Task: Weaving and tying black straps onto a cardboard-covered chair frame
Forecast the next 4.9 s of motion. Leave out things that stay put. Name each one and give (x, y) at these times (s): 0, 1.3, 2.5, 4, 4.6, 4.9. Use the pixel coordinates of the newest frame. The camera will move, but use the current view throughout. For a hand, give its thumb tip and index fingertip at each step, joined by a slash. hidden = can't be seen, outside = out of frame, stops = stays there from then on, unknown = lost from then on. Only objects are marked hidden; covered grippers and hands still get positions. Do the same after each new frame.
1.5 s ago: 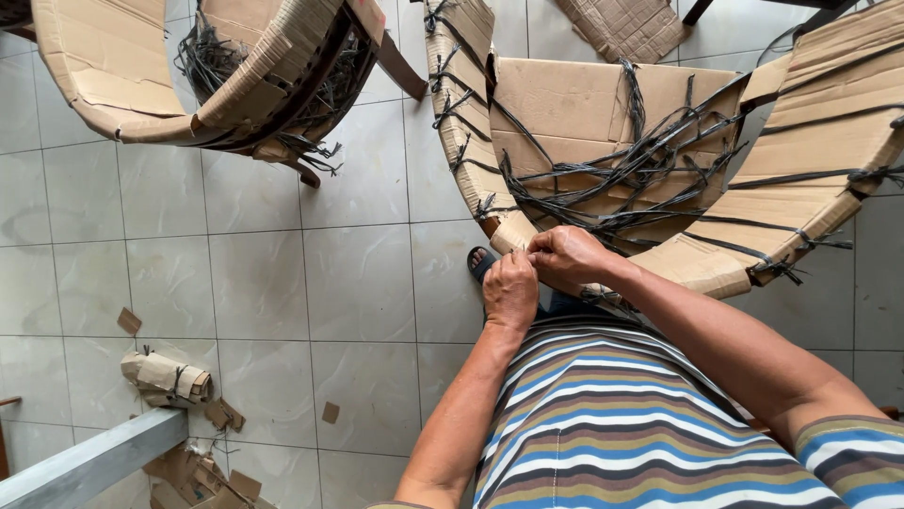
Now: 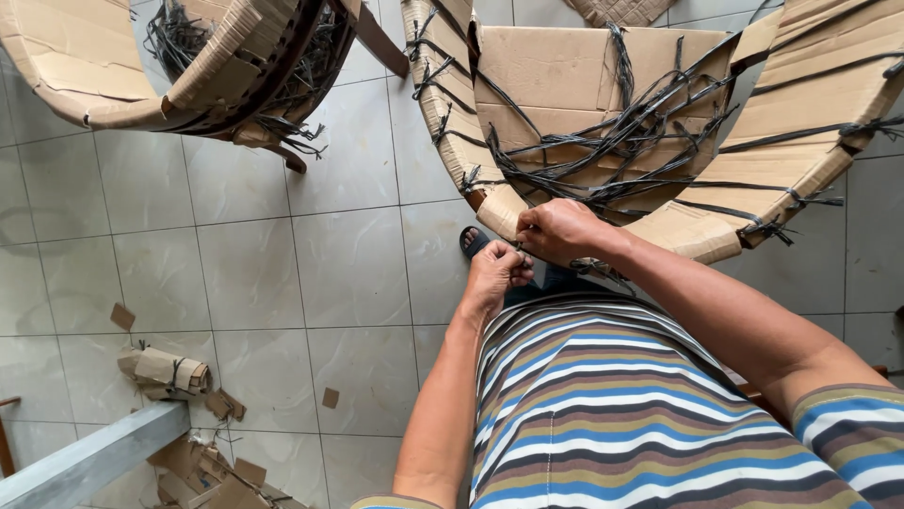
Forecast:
black plastic strap: (520, 249) (524, 237) (520, 218) (510, 224) (513, 235) (511, 232)
left hand: (525, 256)/(519, 256) (513, 256)/(518, 269) (529, 226)/(532, 224) (522, 242)/(506, 207) (515, 244)/(508, 214) (512, 239)/(514, 233)
right hand: (522, 243)/(523, 239) (540, 213)/(544, 213) (526, 216)/(513, 205) (526, 232)/(524, 228) (522, 236)/(530, 235) (521, 234)/(520, 237)

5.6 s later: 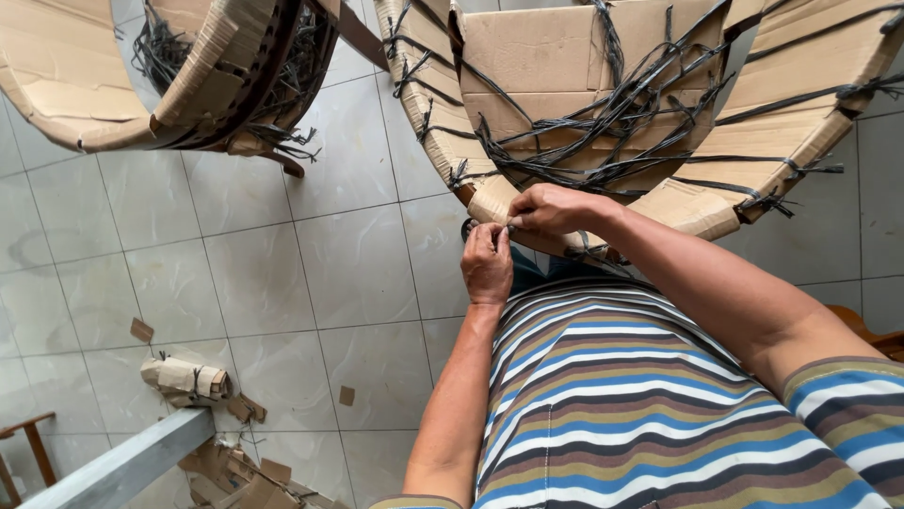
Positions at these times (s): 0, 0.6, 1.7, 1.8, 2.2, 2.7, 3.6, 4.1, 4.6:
black plastic strap: (508, 225) (511, 226) (521, 205) stops
black plastic strap: hidden hidden hidden hidden hidden (623, 174) (563, 173) (574, 254) (622, 269)
left hand: (504, 228)/(501, 232) (511, 232)/(508, 233) (520, 173)/(510, 185) (523, 172)/(514, 188) (518, 169)/(510, 187) (519, 158)/(512, 174) (529, 170)/(528, 162) (554, 253)/(542, 257) (502, 264)/(493, 270)
right hand: (512, 225)/(517, 231) (514, 223)/(517, 230) (633, 199)/(632, 201) (631, 200)/(629, 202) (616, 209)/(614, 211) (622, 177)/(625, 174) (585, 194)/(577, 165) (596, 262)/(586, 261) (763, 269)/(747, 292)

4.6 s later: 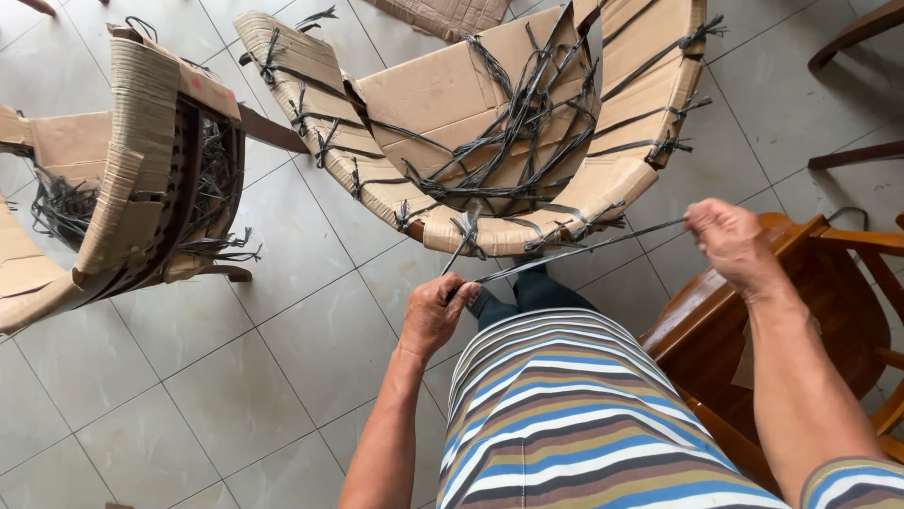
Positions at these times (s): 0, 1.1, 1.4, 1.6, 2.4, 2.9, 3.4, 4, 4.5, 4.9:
black plastic strap: (579, 250) (581, 278) (554, 285) (585, 259) (547, 199) (546, 176) (590, 182) (643, 176) (656, 167) (653, 174)
left hand: (474, 286)/(467, 295) (435, 287)/(432, 297) (560, 280)/(550, 284) (556, 235)/(543, 249) (554, 184)/(554, 196) (556, 170)/(566, 176) (617, 121)/(622, 134) (640, 196)/(638, 201) (660, 176)/(648, 201) (656, 177)/(645, 197)
right hand: (691, 206)/(687, 230) (756, 257)/(780, 230) (568, 297)/(548, 285) (639, 267)/(621, 277) (606, 231)/(622, 220) (605, 251)/(603, 240) (645, 230)/(638, 243) (662, 171)/(666, 188) (684, 157)/(668, 145) (679, 177)/(678, 192)

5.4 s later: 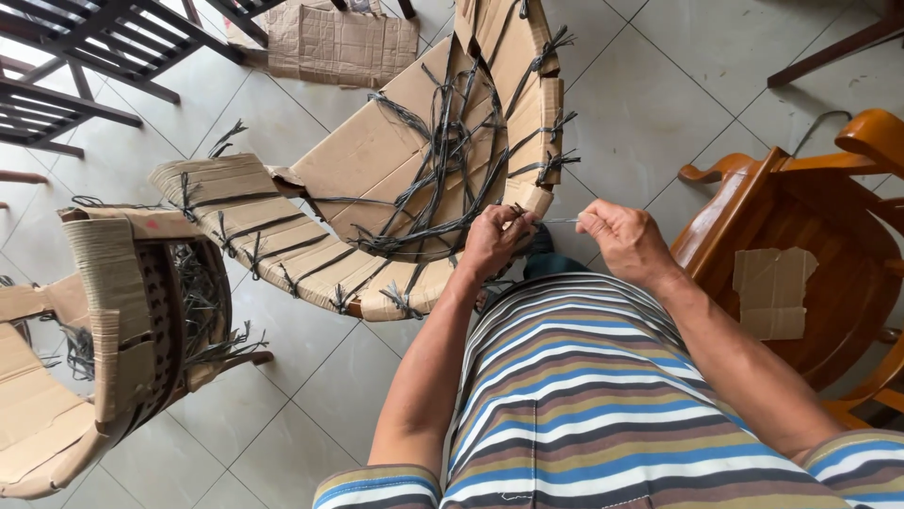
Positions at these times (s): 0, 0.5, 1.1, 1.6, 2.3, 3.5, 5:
black plastic strap: (544, 221) (519, 208) (519, 204) (516, 208) (517, 221) (524, 216) (521, 196)
left hand: (532, 216)/(528, 228) (525, 218)/(521, 227) (521, 204)/(516, 219) (523, 201)/(519, 211) (525, 233)/(513, 218) (528, 224)/(521, 222) (533, 220)/(532, 217)
right hand: (584, 215)/(581, 231) (530, 233)/(523, 202) (523, 223)/(524, 216) (525, 229)/(528, 234) (519, 218)/(517, 226) (524, 217)/(523, 223) (547, 170)/(537, 157)

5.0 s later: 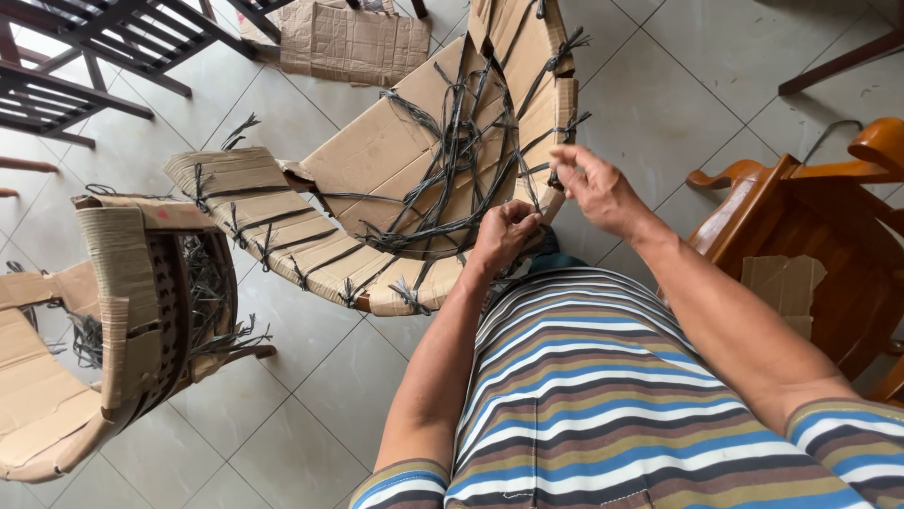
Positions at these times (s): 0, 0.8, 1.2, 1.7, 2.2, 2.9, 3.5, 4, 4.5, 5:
black plastic strap: (533, 195) (528, 204) (525, 202) (524, 206) (526, 201) (529, 204) (533, 212) (532, 217) (527, 213) (528, 210)
left hand: (544, 219)/(542, 216) (535, 210)/(532, 214) (531, 209)/(529, 214) (521, 204)/(518, 196) (530, 224)/(514, 191) (532, 223)/(515, 193) (531, 225)/(524, 193) (532, 223)/(529, 217) stops
right hand: (562, 168)/(552, 156) (548, 207)/(547, 212) (538, 208)/(536, 212) (533, 213)/(538, 213) (534, 208)/(535, 204) (534, 208)/(534, 204) (542, 214)/(542, 215) stops

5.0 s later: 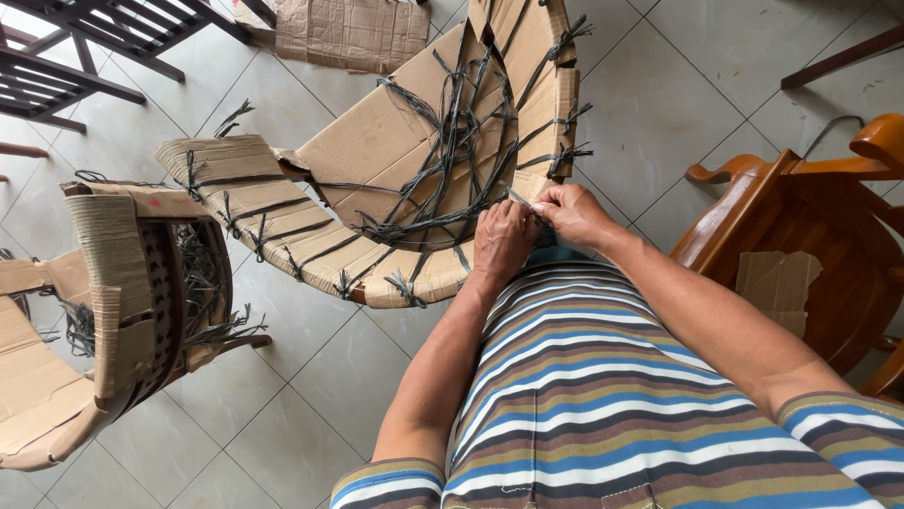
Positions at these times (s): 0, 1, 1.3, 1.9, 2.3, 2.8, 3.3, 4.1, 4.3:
left hand: (532, 218)/(525, 218) (525, 223)/(518, 221) (521, 220)/(514, 225) (505, 244)/(502, 239) (502, 263)/(502, 253) (481, 295)/(482, 277) (463, 322)/(471, 314) (445, 333)/(444, 333) (441, 309)/(441, 311)
right hand: (537, 206)/(536, 211) (557, 205)/(560, 215) (557, 205)/(561, 217) (627, 253)/(630, 262) (624, 277)/(626, 280) (599, 282)/(602, 282) (590, 294)/(594, 293) (596, 282)/(603, 282) (598, 261)/(604, 259)

